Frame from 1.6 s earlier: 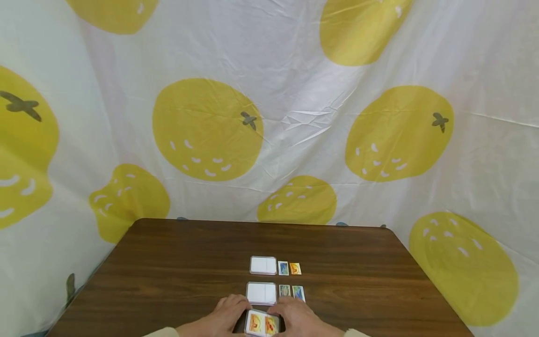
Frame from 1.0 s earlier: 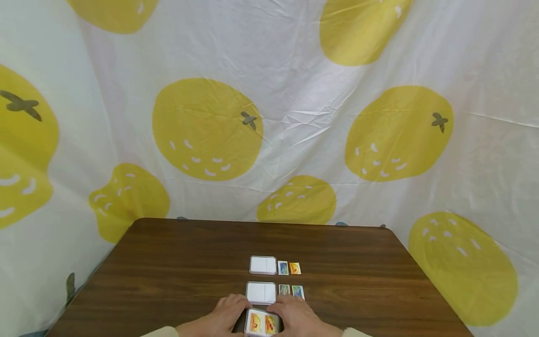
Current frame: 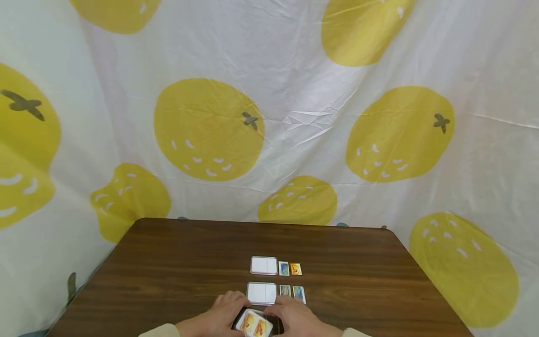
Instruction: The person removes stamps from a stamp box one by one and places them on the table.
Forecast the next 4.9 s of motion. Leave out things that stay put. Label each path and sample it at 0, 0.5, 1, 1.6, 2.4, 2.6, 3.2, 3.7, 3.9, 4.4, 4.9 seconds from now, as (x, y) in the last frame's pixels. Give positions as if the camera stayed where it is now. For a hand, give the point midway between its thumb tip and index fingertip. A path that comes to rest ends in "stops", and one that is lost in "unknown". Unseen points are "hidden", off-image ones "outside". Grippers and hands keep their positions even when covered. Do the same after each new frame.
clear plastic box lid: (260, 323) (275, 321) (304, 320) (334, 316) (342, 320) stops
right hand: (267, 318) (281, 313) (309, 312) (337, 308) (346, 311) (343, 308) (305, 289) (283, 298) (279, 302) (275, 308) (274, 310)

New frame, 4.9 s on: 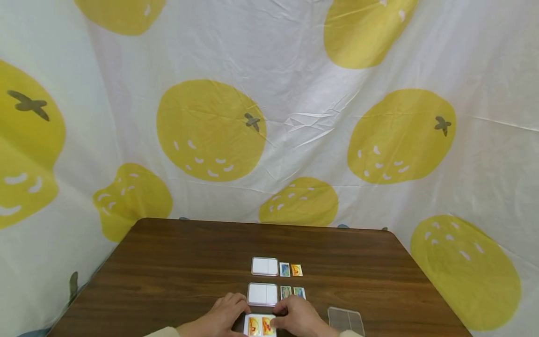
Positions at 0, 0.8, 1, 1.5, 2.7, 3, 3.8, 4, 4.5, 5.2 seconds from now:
yellow-orange postage stamp: (268, 326) (269, 324) (269, 323) (269, 321) (283, 317) (288, 320) stops
right hand: (275, 311) (276, 311) (276, 310) (276, 308) (290, 303) (295, 307) (295, 306) (291, 302) (277, 292) (265, 308)

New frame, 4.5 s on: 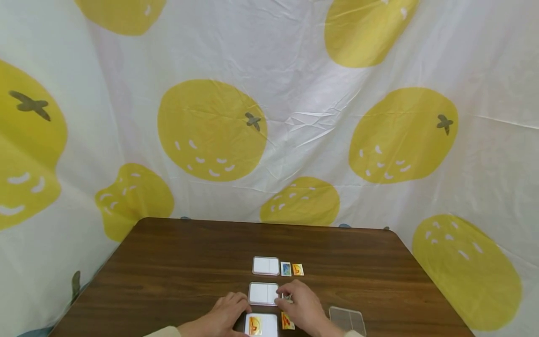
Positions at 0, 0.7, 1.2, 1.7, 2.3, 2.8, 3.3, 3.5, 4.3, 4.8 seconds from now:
yellow-orange postage stamp: (255, 326) (255, 326) (255, 326) (257, 324) (258, 320) (257, 320) (256, 320) (256, 319) (259, 312) (268, 310)
right hand: (278, 291) (266, 307) (263, 312) (264, 311) (266, 309) (267, 308) (266, 307) (266, 306) (269, 303) (276, 301)

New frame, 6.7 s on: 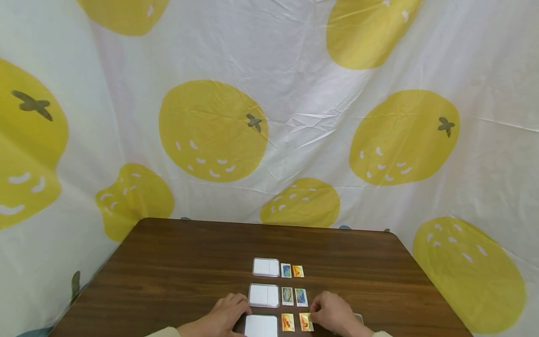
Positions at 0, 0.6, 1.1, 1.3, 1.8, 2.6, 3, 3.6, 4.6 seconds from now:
clear plastic box lid: (357, 319) (357, 319) (357, 319) (357, 319) (357, 319) (347, 322) (347, 323) (340, 315) (308, 309)
left hand: (254, 318) (254, 318) (254, 318) (254, 318) (254, 318) (254, 318) (253, 318) (256, 315) (257, 303)
right hand: (313, 308) (311, 300) (316, 297) (323, 297) (346, 303) (351, 313) (351, 314) (343, 308) (309, 299)

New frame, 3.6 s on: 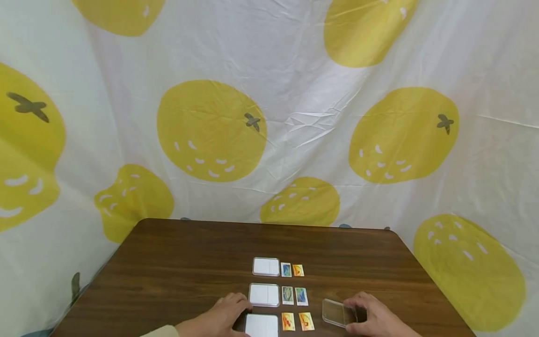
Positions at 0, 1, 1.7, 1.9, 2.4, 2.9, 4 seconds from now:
clear plastic box lid: (339, 314) (305, 308) (273, 312) (267, 312) (261, 314) (260, 319) (262, 326)
left hand: (256, 315) (257, 302) (262, 300) (261, 302) (256, 306) (255, 312) (255, 317)
right hand: (344, 307) (309, 299) (281, 304) (276, 304) (273, 306) (273, 312) (274, 319)

